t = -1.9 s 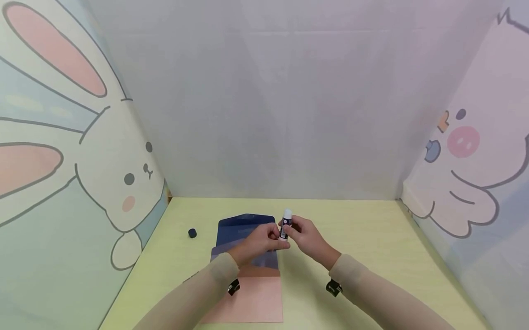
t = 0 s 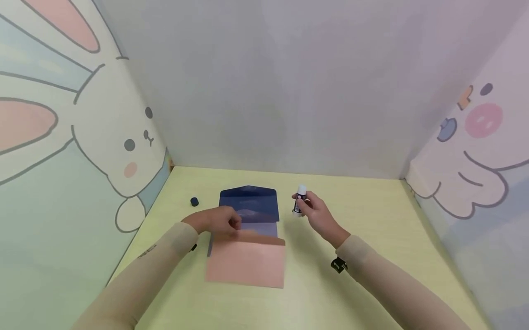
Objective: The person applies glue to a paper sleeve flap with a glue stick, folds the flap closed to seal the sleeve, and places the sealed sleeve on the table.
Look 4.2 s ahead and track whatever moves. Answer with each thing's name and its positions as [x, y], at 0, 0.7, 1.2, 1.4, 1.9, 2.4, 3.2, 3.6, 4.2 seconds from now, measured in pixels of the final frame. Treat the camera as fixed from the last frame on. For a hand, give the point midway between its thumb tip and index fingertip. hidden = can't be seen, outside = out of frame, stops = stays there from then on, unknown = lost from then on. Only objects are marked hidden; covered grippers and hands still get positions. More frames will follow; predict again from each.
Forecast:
blue and white glue stick: [299, 200] [317, 201] [317, 210] [308, 216] [299, 222] [297, 223] [310, 221] [311, 215] [292, 222]
pink paper envelope: [246, 260] [299, 246] [299, 243] [300, 242] [300, 238] stops
left hand: [236, 237] [288, 229] [284, 234] [280, 250] stops
right hand: [296, 199] [312, 198] [311, 210] [301, 221] [294, 230] [293, 232] [307, 230] [307, 223] [287, 231]

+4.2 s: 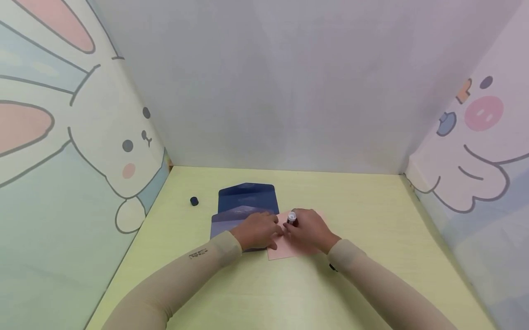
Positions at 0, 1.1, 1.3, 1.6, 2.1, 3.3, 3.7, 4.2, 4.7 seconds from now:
blue and white glue stick: [292, 220] [308, 219] [308, 218] [311, 214] [300, 216] [304, 220] [307, 219] [308, 219] [302, 217]
right hand: [288, 229] [308, 227] [308, 226] [310, 223] [298, 223] [304, 229] [306, 228] [307, 228] [300, 225]

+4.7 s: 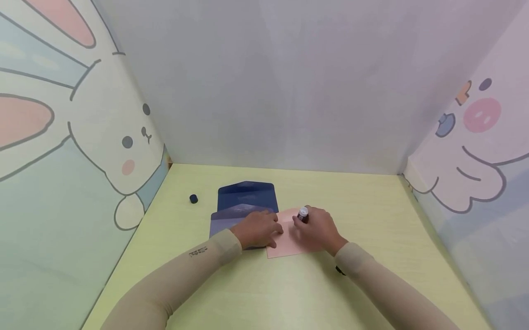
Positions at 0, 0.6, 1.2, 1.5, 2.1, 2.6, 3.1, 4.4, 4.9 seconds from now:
blue and white glue stick: [302, 215] [293, 219] [305, 219] [310, 218] [317, 212] [342, 223] [364, 234] [347, 227] [347, 228]
left hand: [280, 243] [280, 243] [280, 244] [280, 244] [280, 243] [289, 228] [293, 228] [303, 231] [299, 230]
right hand: [299, 223] [289, 228] [303, 228] [308, 228] [312, 220] [340, 225] [360, 235] [343, 228] [344, 230]

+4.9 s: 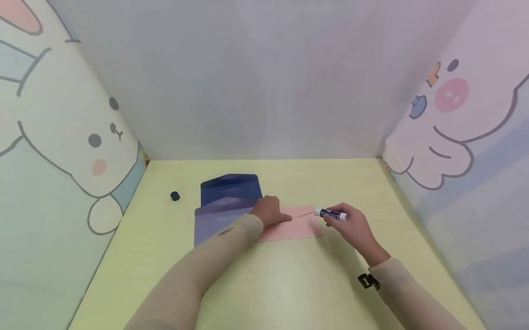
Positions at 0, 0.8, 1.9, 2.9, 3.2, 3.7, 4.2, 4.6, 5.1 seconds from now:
left hand: [285, 220] [274, 219] [290, 222] [276, 219] [275, 220] [281, 219] [292, 222] [289, 222] [282, 221]

